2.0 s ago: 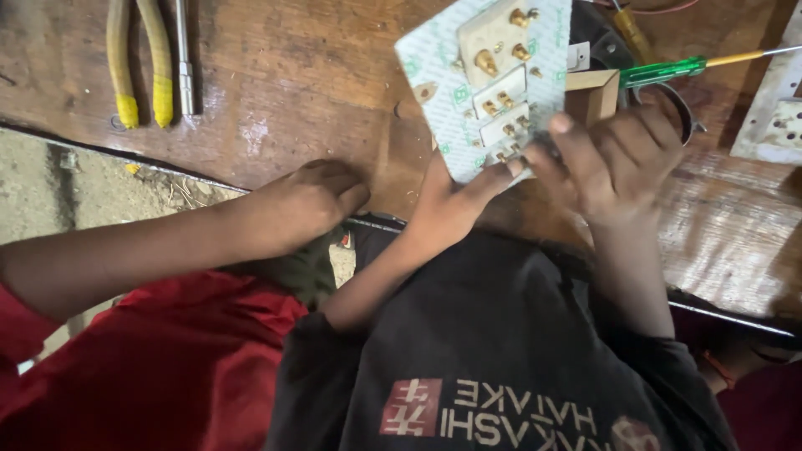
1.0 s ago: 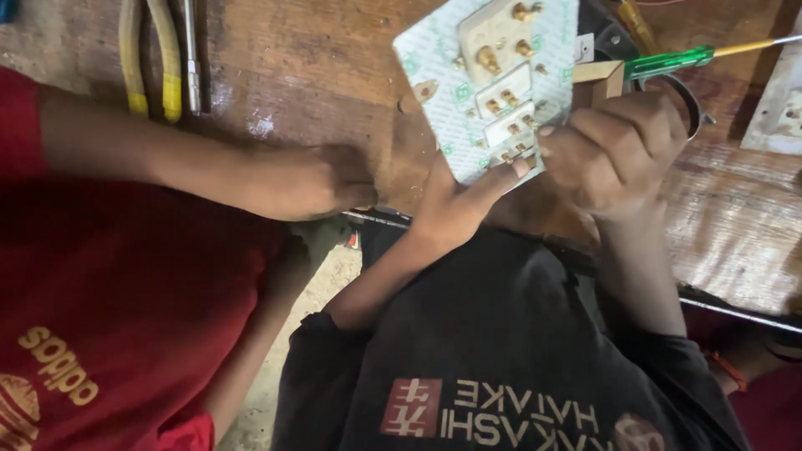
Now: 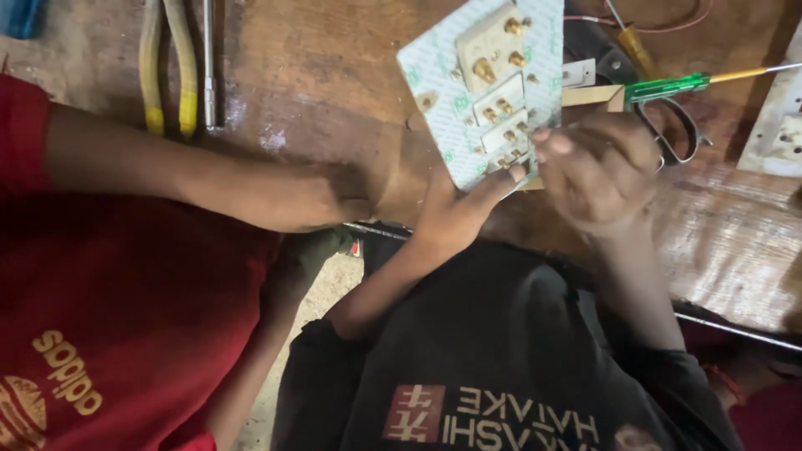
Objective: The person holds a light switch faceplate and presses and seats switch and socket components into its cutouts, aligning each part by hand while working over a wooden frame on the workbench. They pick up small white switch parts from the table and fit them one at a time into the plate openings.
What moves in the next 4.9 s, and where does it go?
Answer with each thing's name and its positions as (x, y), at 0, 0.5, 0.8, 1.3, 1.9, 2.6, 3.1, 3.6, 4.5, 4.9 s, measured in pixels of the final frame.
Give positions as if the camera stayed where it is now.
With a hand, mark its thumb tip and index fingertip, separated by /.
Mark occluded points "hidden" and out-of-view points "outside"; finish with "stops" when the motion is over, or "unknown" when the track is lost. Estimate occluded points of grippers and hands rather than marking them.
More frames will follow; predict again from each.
white switch faceplate with socket and switches: (489, 85) (485, 87) (485, 83) (504, 90) (499, 93) (502, 87) (566, 92) (642, 209) (651, 198) (473, 65)
left hand: (517, 173)/(517, 141) (515, 174)/(516, 144) (514, 177)/(516, 143) (524, 178)/(522, 142) (523, 177)/(527, 143) (529, 173)/(528, 148) (528, 176)/(531, 136) (581, 211)/(562, 142) (563, 162)/(574, 134) (519, 155)/(520, 125)
right hand: (542, 147)/(562, 129) (544, 137)/(559, 124) (527, 168)/(556, 112) (547, 168)/(574, 107) (544, 149)/(550, 148) (549, 141)/(590, 126) (560, 139)/(590, 111) (560, 145)/(609, 118) (577, 131)/(639, 84) (565, 130)/(636, 97)

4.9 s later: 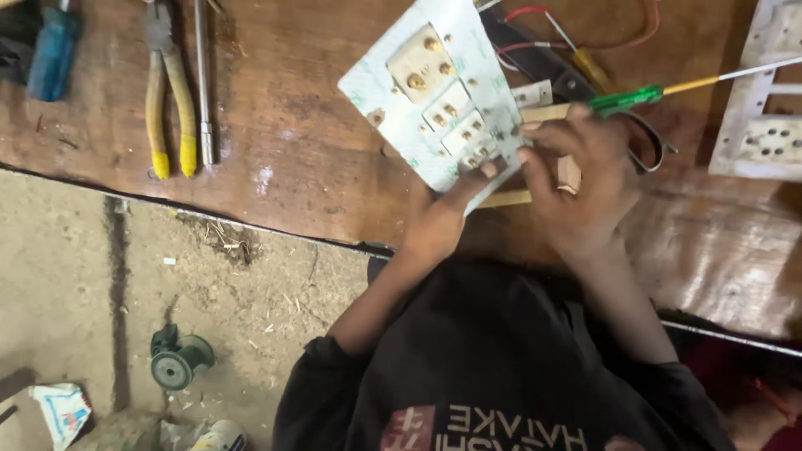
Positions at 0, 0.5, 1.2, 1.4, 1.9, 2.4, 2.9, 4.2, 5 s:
white switch faceplate with socket and switches: (436, 95) (509, 102) (499, 105) (468, 105) (479, 108) (472, 103) (499, 92) (496, 86) (334, 90)
left hand: (488, 172)/(486, 144) (489, 184)/(484, 134) (498, 179)/(491, 139) (505, 172)/(502, 145) (507, 182)/(511, 158) (513, 178)/(513, 147) (520, 183)/(525, 161) (499, 171)/(489, 120) (371, 184)/(335, 141)
right hand: (523, 146)/(575, 113) (522, 143)/(547, 104) (526, 149)/(551, 122) (520, 144)/(550, 122) (530, 141)/(556, 119) (530, 146)/(547, 133) (543, 144)/(558, 117) (545, 131)/(555, 99) (499, 164)/(477, 143)

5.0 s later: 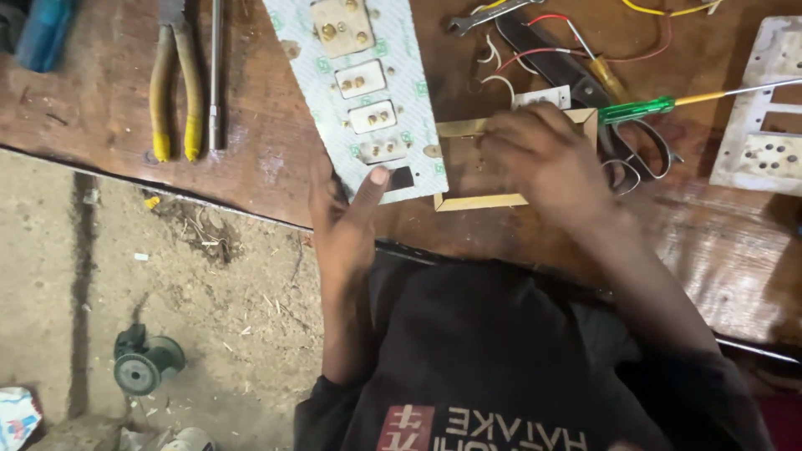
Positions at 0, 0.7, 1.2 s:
white switch faceplate with socket and switches: (357, 73) (436, 124) (412, 109)
left hand: (385, 169)/(351, 125) (396, 201)/(366, 150) (340, 160)/(350, 146)
right hand: (505, 164)/(486, 141) (487, 151)/(465, 135) (476, 140)/(460, 102)

